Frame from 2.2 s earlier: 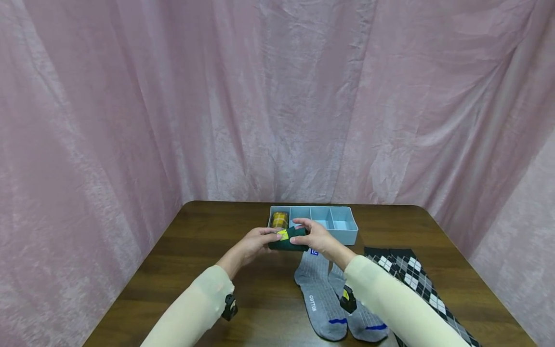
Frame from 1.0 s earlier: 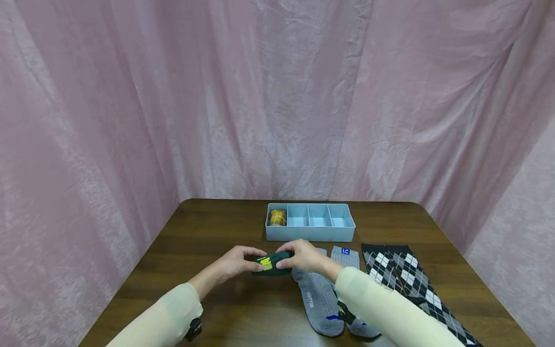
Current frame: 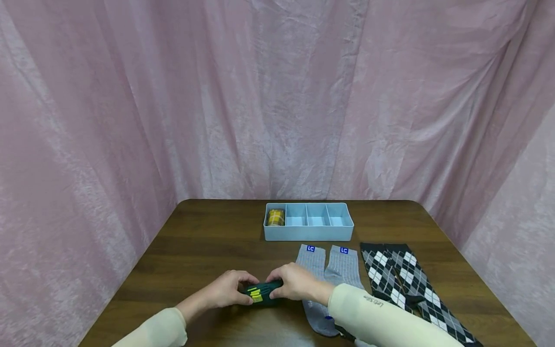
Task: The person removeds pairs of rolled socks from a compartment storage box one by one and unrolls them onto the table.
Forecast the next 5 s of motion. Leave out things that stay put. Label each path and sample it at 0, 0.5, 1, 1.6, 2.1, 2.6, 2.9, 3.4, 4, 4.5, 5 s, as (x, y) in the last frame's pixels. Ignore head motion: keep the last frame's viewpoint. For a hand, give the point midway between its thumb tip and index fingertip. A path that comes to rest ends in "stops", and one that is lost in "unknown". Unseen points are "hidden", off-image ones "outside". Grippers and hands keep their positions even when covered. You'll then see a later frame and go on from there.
left hand: (255, 290) (254, 284) (252, 283) (245, 290) (246, 300) (246, 305) stops
right hand: (265, 288) (265, 289) (267, 287) (267, 287) (267, 286) (267, 283) (267, 280) (265, 282) (267, 268) (266, 267) (265, 262)

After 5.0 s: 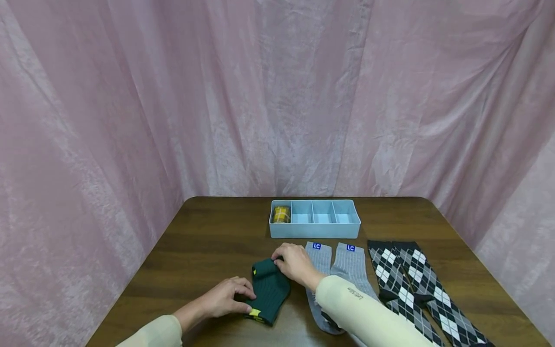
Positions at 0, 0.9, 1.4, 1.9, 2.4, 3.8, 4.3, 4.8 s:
dark green sock with yellow marks: (270, 290) (269, 288) (269, 288) (268, 286) (268, 286) (266, 277) (259, 276) (254, 275)
dark green sock with yellow marks: (270, 290) (269, 288) (269, 288) (268, 286) (268, 286) (267, 279) (260, 278) (255, 277)
left hand: (252, 303) (252, 303) (252, 303) (252, 303) (252, 303) (247, 297) (234, 286) (230, 278)

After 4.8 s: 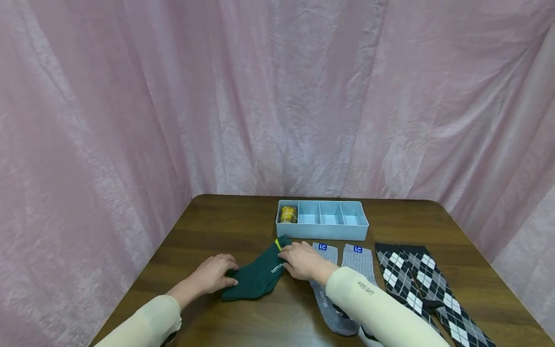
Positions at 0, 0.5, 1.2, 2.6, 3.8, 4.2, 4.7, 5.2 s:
dark green sock with yellow marks: (260, 274) (259, 271) (258, 267) (266, 273) (276, 277) (280, 278) (285, 280) (288, 281)
dark green sock with yellow marks: (261, 276) (260, 273) (257, 270) (263, 278) (274, 282) (279, 283) (283, 285) (284, 286)
left hand: (236, 276) (234, 278) (228, 262) (257, 252) (272, 256) (277, 258) (283, 259) (285, 258)
right hand: (279, 259) (281, 261) (280, 274) (274, 306) (277, 306) (279, 308) (281, 311) (285, 311)

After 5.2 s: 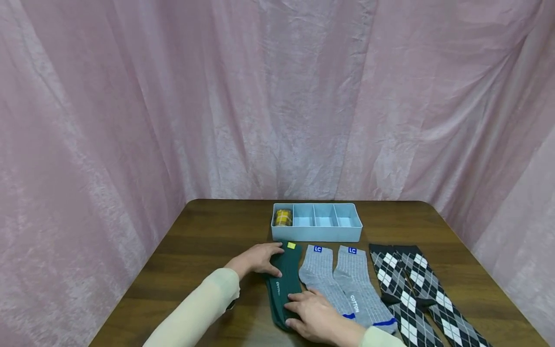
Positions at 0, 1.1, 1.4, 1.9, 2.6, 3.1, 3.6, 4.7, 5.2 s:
dark green sock with yellow marks: (284, 283) (283, 282) (284, 281) (284, 280) (281, 276) (265, 272) (249, 275) (252, 278) (252, 279)
left hand: (281, 260) (272, 251) (272, 253) (272, 254) (267, 243) (253, 239) (242, 243) (250, 257) (251, 257)
right hand: (282, 314) (299, 313) (299, 312) (299, 312) (291, 302) (270, 297) (257, 302) (248, 328) (248, 328)

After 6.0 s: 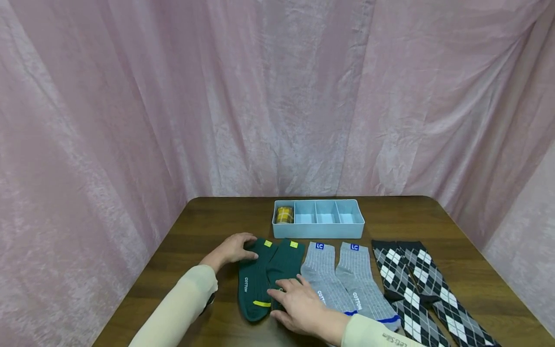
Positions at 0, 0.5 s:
left hand: (255, 246) (261, 234)
right hand: (267, 300) (294, 262)

